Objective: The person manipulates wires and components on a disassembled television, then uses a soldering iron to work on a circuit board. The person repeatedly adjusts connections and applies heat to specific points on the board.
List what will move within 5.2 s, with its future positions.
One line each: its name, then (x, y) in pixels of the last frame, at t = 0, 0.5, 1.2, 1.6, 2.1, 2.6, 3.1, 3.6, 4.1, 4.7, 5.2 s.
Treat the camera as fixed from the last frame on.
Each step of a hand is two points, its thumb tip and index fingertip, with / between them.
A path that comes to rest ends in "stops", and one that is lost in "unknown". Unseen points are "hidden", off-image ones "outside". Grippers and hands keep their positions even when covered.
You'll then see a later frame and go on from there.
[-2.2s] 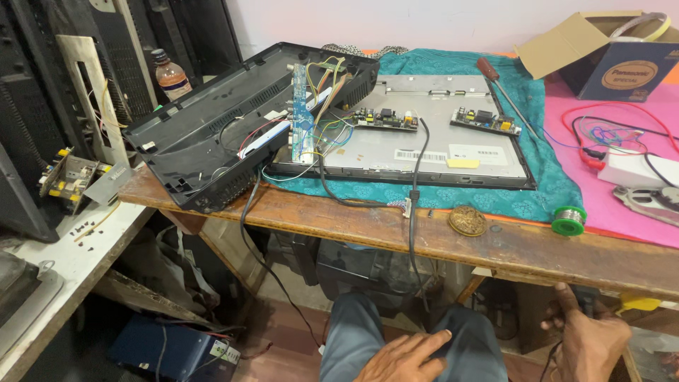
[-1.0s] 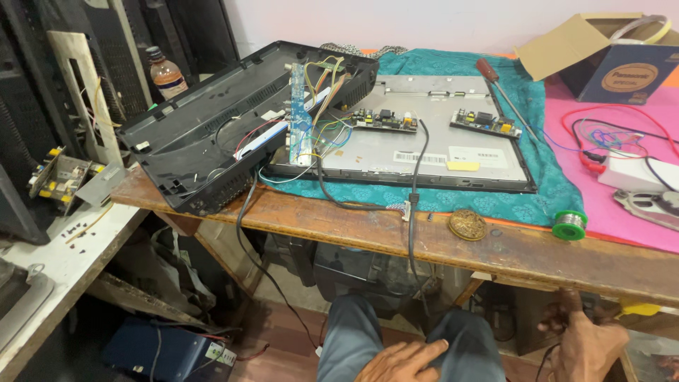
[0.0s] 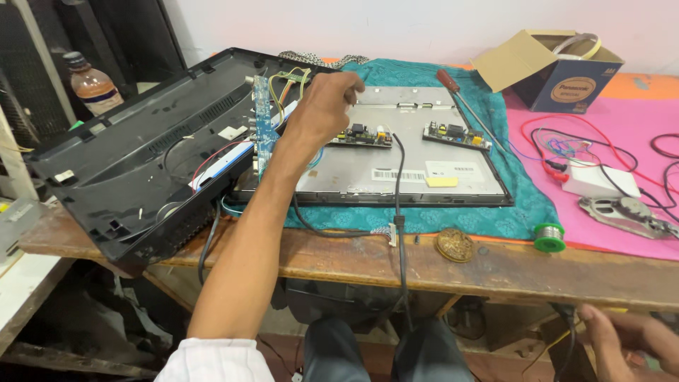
left hand: (342, 106)/(359, 87) (337, 117)/(355, 100) (339, 137)/(347, 94) (334, 136)/(347, 95) (340, 142)/(346, 95) (336, 140)/(349, 94) (336, 141)/(345, 92) (335, 139)/(343, 96) (333, 135)/(342, 91) stops
right hand: (590, 306)/(593, 315) (419, 156)/(418, 149) (368, 125)/(357, 121) (362, 128)/(354, 125) (364, 122)/(355, 118) (383, 97)/(379, 92) (357, 134)/(353, 130) (358, 137)/(356, 137) stops

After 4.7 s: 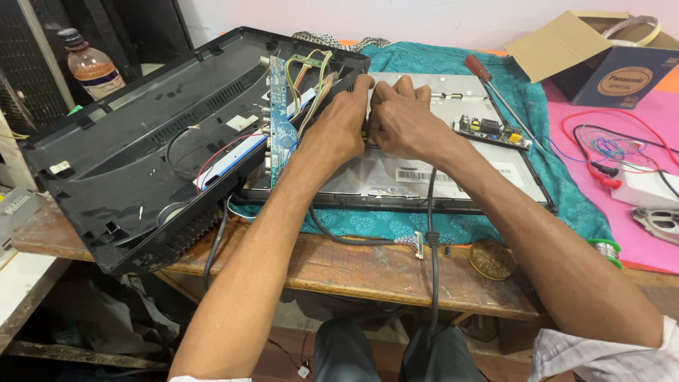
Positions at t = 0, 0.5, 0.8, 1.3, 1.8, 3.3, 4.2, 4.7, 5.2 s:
left hand: (355, 136)/(366, 87) (353, 136)/(365, 86) (354, 135)/(367, 88) (354, 134)/(367, 88) (354, 132)/(366, 87) (362, 134)/(364, 92) (362, 134)/(361, 96) stops

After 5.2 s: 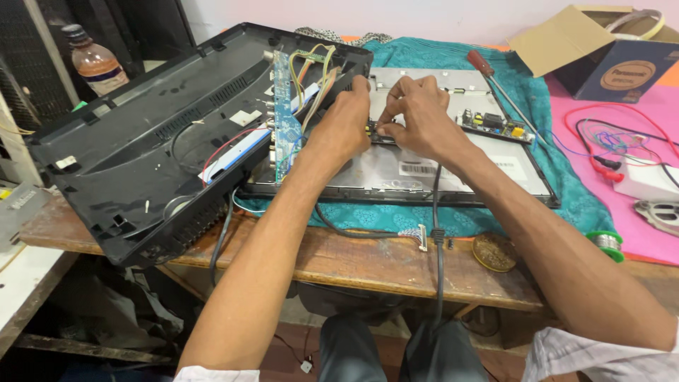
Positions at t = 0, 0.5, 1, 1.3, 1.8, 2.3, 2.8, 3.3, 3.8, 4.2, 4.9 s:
left hand: (362, 135)/(361, 95) (362, 139)/(359, 96) (362, 139)/(357, 98) (363, 139)/(358, 97) (364, 139)/(360, 96) (363, 139)/(359, 97) (363, 140)/(359, 97) (362, 140)/(357, 99) (361, 137)/(358, 101) (351, 130)/(360, 98) (369, 124)/(384, 90)
right hand: (383, 136)/(384, 129) (381, 136)/(381, 131) (379, 136)/(381, 130) (379, 138)/(381, 132) (379, 140)/(381, 132) (382, 137)/(381, 133) (381, 140)/(384, 133) (383, 136)/(380, 131) (393, 143)/(383, 140) (416, 77)/(408, 70) outside

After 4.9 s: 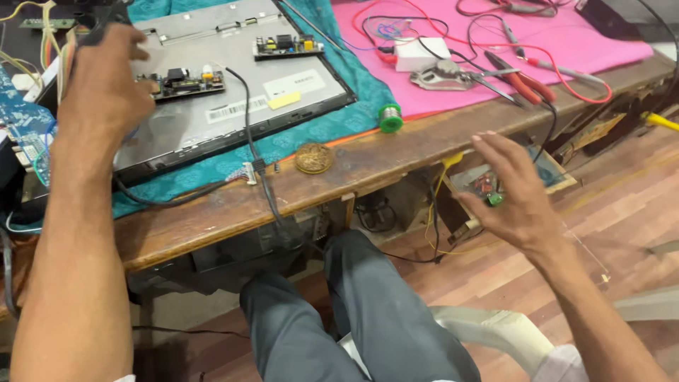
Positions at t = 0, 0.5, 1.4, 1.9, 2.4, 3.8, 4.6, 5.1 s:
left hand: (143, 85)/(131, 41) outside outside outside outside outside outside outside
right hand: (455, 192)/(468, 135) (433, 182)/(428, 144) (434, 178)/(440, 154) (442, 179)/(439, 146) (444, 180)/(439, 147) (444, 178)/(440, 146) (444, 174)/(442, 149) (439, 173)/(449, 148)

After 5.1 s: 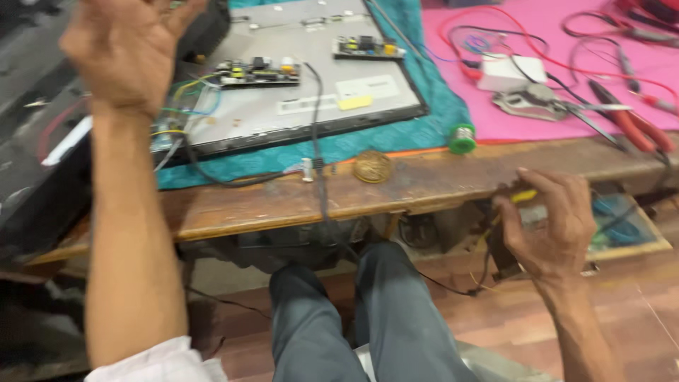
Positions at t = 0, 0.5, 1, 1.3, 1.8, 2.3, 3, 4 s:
small black power supply board with attached wires: (260, 73) (260, 73) (260, 73) (260, 73) (260, 73) (260, 73) (253, 75) (252, 57)
left hand: (97, 8)/outside outside (201, 50)/(209, 17) (197, 69)/(217, 34) (197, 69)/(212, 48) stops
right hand: (504, 206)/(523, 182) (495, 224)/(504, 222) (485, 218)/(490, 206) (483, 217)/(488, 205) (353, 173)/(345, 155) (260, 96)/(231, 30) (255, 82)/(222, 32) (240, 47)/(227, 36)

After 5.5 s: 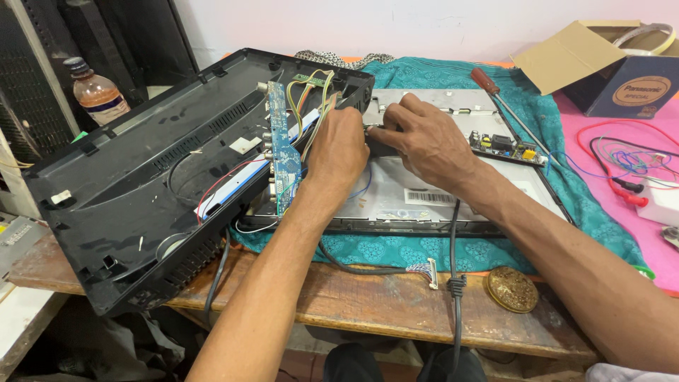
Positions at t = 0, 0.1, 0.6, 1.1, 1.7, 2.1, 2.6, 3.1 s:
left hand: (359, 140)/(354, 135) (359, 141)/(353, 136) (353, 142)/(352, 138) (359, 141)/(356, 136) (363, 136)/(360, 134) (360, 124)/(356, 123) stops
right hand: (396, 147)/(372, 131) (394, 145)/(372, 132) (391, 152)/(386, 145) (397, 142)/(388, 128) (404, 149)/(384, 135) stops

